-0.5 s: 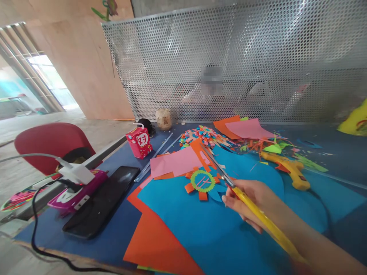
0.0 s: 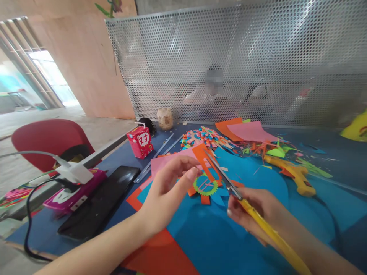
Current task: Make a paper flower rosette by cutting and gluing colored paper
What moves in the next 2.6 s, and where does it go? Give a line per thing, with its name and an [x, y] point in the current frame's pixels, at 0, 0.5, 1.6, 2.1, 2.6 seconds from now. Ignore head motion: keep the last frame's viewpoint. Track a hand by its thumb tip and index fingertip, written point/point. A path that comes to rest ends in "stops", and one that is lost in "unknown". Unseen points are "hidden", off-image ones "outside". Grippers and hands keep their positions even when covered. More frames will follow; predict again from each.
yellow-handled scissors: [244, 203] hidden [248, 211] stops
small orange paper cutout: [205, 160] [197, 169] [196, 172] stops
left hand: [199, 163]/[201, 166] [192, 172]/[194, 179] [194, 174]/[191, 186] stops

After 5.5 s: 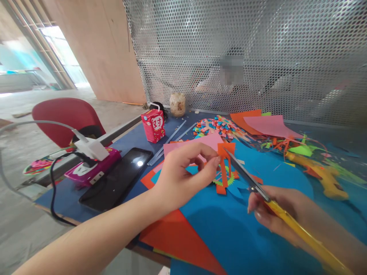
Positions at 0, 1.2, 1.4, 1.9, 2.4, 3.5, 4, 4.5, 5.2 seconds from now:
small orange paper cutout: [227, 160] [225, 159] [225, 159] [227, 159] [227, 159] [225, 159] [224, 158] [220, 164] [221, 156]
left hand: [219, 161]/[220, 167] [218, 160]/[219, 165] [218, 160]/[219, 166] [217, 163]/[218, 168] [220, 163]/[220, 171] [218, 160]/[218, 166] [218, 159]/[218, 165] [215, 156]/[218, 162] [218, 154]/[219, 158]

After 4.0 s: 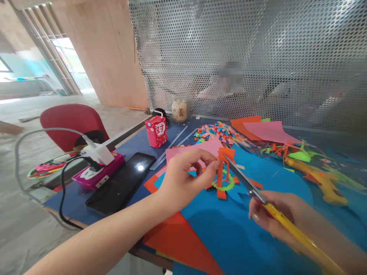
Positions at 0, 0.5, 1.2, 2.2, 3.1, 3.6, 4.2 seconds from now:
small orange paper cutout: [224, 163] [220, 169] [221, 161] [222, 161] [219, 158] [219, 159] [218, 153]
left hand: [217, 164]/[218, 169] [215, 161]/[217, 167] [218, 159]/[219, 163] [219, 159]/[218, 163] [217, 156]/[209, 160] [217, 154]/[209, 159] [214, 145]/[212, 154]
right hand: [245, 210]/[254, 218] [243, 212]/[256, 220] [241, 212]/[254, 220] [242, 214]/[258, 222] [244, 212]/[257, 221] [245, 214]/[260, 222] [243, 211]/[255, 217]

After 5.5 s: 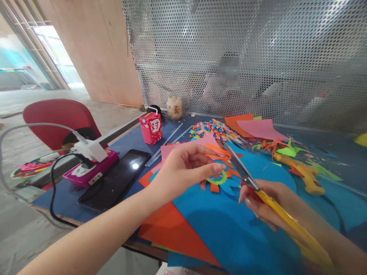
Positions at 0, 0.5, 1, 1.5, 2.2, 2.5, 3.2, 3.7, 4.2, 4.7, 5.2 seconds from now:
yellow-handled scissors: [261, 195] [260, 196] [260, 197] [260, 200] [260, 201] [261, 198] [262, 202] [263, 202] [265, 202] [263, 202] [261, 203]
small orange paper cutout: [218, 156] [217, 150] [215, 149] [213, 151] [211, 152] [211, 150] [210, 156] [211, 158] [212, 157] [212, 155] [210, 154]
left hand: [227, 166]/[222, 159] [215, 152]/[213, 153] [213, 146]/[211, 150] [211, 141]/[213, 140] [207, 144]/[209, 146] [206, 145]/[206, 147] [212, 150]/[211, 159] [214, 150]/[209, 160] [214, 150]/[208, 161] [211, 148]/[207, 160] [211, 144]/[204, 159]
right hand: [236, 201]/[244, 205] [233, 202]/[243, 206] [235, 204]/[244, 208] [234, 206]/[244, 212] [238, 207]/[243, 211] [241, 202]/[243, 207] [237, 207]/[241, 210] stops

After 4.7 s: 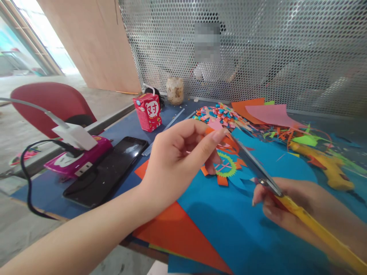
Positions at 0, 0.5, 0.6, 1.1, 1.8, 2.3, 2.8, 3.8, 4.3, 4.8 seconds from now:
yellow-handled scissors: [285, 200] [282, 201] [281, 200] [281, 200] [279, 200] [279, 198] [278, 199] [277, 200] hidden hidden
small orange paper cutout: [227, 141] [225, 140] [226, 139] [224, 140] [226, 140] [231, 143] [227, 139] [229, 146] [228, 148] [227, 149]
left hand: [228, 131]/[220, 148] [228, 125]/[215, 147] [228, 123]/[216, 146] [226, 122]/[216, 132] [222, 123]/[212, 136] [224, 126]/[213, 139] [219, 121]/[212, 132] [223, 124]/[216, 137] [223, 128]/[219, 136] [224, 129]/[214, 142]
right hand: [254, 206]/[260, 209] [254, 205]/[259, 208] [254, 205]/[260, 209] [254, 206]/[261, 213] [252, 207]/[265, 214] [251, 207]/[261, 211] [251, 208]/[266, 215] [250, 208]/[262, 213] unknown

